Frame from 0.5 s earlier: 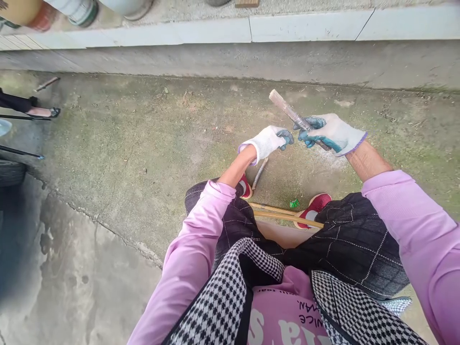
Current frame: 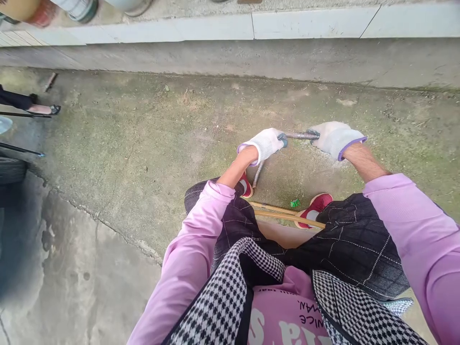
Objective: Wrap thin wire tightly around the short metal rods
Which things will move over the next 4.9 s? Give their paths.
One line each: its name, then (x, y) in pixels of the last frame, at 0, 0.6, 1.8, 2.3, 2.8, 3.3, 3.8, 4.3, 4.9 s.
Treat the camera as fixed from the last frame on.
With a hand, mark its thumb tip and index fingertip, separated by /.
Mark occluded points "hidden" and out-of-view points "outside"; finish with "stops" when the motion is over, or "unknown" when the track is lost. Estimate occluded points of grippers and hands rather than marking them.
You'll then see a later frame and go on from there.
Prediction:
short metal rod wound with wire: (305, 136) (299, 131) (296, 127) (294, 128) (294, 136) (294, 156) (300, 127) (297, 121) (304, 120)
left hand: (282, 146)/(281, 150) (282, 142)/(288, 143) (282, 148)/(284, 155) (281, 149)/(283, 154) (283, 149)/(285, 155) (279, 146)/(285, 149) (283, 136)/(290, 138) (289, 146)/(290, 154) (289, 153)/(295, 156)
right hand: (313, 146)/(312, 143) (302, 151)/(300, 144) (303, 140)/(300, 138) (302, 140)/(299, 139) (305, 143)/(302, 142) (307, 162)/(303, 161) (295, 144)/(295, 139) (290, 134)/(289, 127) (297, 114)/(292, 128)

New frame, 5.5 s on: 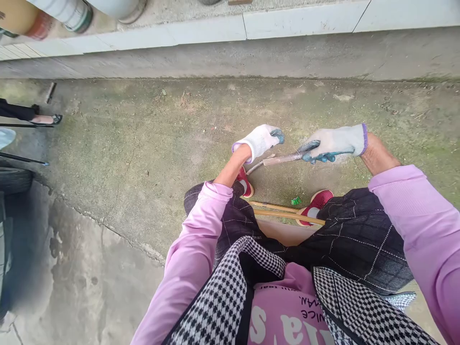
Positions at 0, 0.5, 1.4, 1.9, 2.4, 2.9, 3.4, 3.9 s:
short metal rod wound with wire: (295, 156) (296, 147) (345, 105) (317, 100) (313, 117) (313, 110) (310, 118) (309, 105)
thin short metal rod with wire: (259, 164) (256, 162) (258, 165) (261, 157) (266, 151) (271, 153) (269, 147) (275, 150)
left hand: (278, 141)/(280, 145) (283, 135)/(285, 135) (301, 132)/(311, 131) (297, 124)/(300, 129) (289, 129)/(292, 128) (291, 134)/(291, 138) (289, 128)/(294, 128) (290, 138)/(300, 139)
right hand: (301, 161)/(302, 163) (304, 156)/(299, 154) (327, 115)/(340, 112) (320, 115)/(316, 103) (313, 139)/(313, 130) (320, 124)/(315, 115) (307, 139)/(306, 131) (298, 111)/(303, 117)

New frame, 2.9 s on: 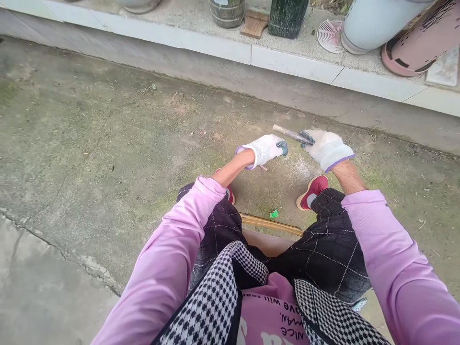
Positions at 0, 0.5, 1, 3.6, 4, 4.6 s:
short metal rod wound with wire: (298, 136) (298, 141) (297, 131) (297, 149) (293, 159) (294, 148)
thin short metal rod with wire: (260, 166) (259, 161) (264, 164) (267, 161) (269, 163) (274, 169)
left hand: (280, 152)/(280, 155) (279, 147)/(283, 148) (279, 156)/(287, 158) (275, 153)/(278, 156) (275, 152)/(278, 155) (275, 160)/(279, 164)
right hand: (302, 149)/(299, 140) (295, 158)/(294, 152) (289, 134)/(291, 140) (300, 158)/(301, 156) (299, 168)/(296, 162) (298, 156)/(296, 155)

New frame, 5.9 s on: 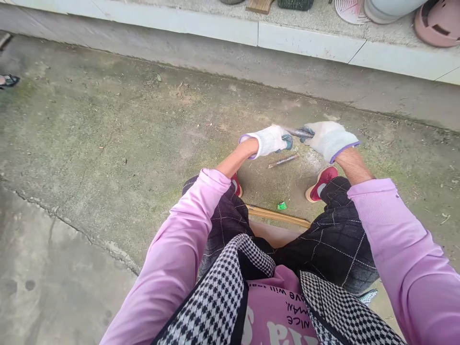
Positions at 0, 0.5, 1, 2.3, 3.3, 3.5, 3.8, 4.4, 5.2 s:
short metal rod wound with wire: (302, 133) (302, 132) (287, 119) (275, 153) (267, 146) (275, 162) (271, 173) (268, 158) (262, 157)
thin short metal rod with wire: (283, 160) (281, 158) (279, 156) (281, 175) (293, 188) (293, 187) (292, 185) (290, 187) (278, 182)
left hand: (282, 147)/(286, 151) (279, 128)/(286, 128) (300, 125)/(294, 125) (267, 156)/(266, 153) (263, 157)/(261, 153) (273, 171)/(269, 169) (265, 178)/(263, 173) (270, 167)/(266, 169) (267, 165)/(264, 166)
right hand: (304, 142)/(300, 139) (301, 147)/(300, 142) (283, 137)/(283, 124) (295, 143)/(295, 146) (287, 173)/(278, 174) (284, 174)/(279, 177) (290, 166)/(287, 167) (284, 174)/(275, 176) (281, 174)/(272, 174)

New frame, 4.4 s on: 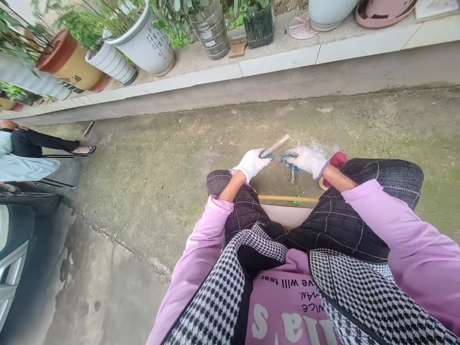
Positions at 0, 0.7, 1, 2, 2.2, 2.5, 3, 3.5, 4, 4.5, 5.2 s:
short metal rod wound with wire: (267, 151) (262, 152) (273, 166) (272, 162) (276, 173) (265, 156) (275, 175) (263, 147) (277, 175) (262, 148) (267, 159)
thin short metal rod with wire: (293, 172) (281, 170) (288, 166) (290, 163) (288, 161) (291, 164) (292, 165) (293, 166) (299, 165) (295, 166) (300, 168)
left hand: (270, 158)/(268, 161) (268, 157)/(266, 159) (277, 176)/(273, 176) (278, 173)/(276, 173) (271, 181)/(270, 182) (264, 162)/(264, 162) (278, 186)/(274, 186) (272, 154)/(269, 156) (275, 184)/(272, 185) (268, 154)/(268, 156) (265, 165)/(266, 166)
right hand: (284, 161)/(277, 165) (282, 161)/(275, 165) (289, 158)/(285, 161) (288, 155)/(287, 161) (287, 154)/(288, 160) (283, 155)/(280, 160) (289, 157)/(287, 161) (283, 158)/(281, 163) stops

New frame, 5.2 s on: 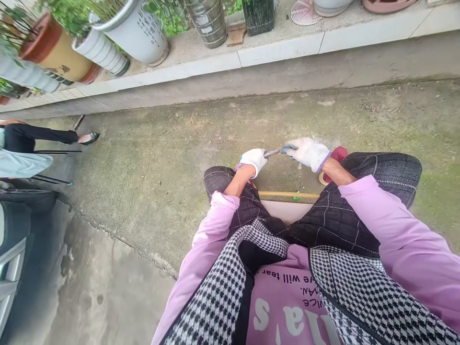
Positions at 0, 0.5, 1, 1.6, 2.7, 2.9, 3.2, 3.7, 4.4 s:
left hand: (265, 160)/(265, 161) (281, 167)/(281, 166) (269, 156)/(269, 158) (283, 158)/(280, 158) stops

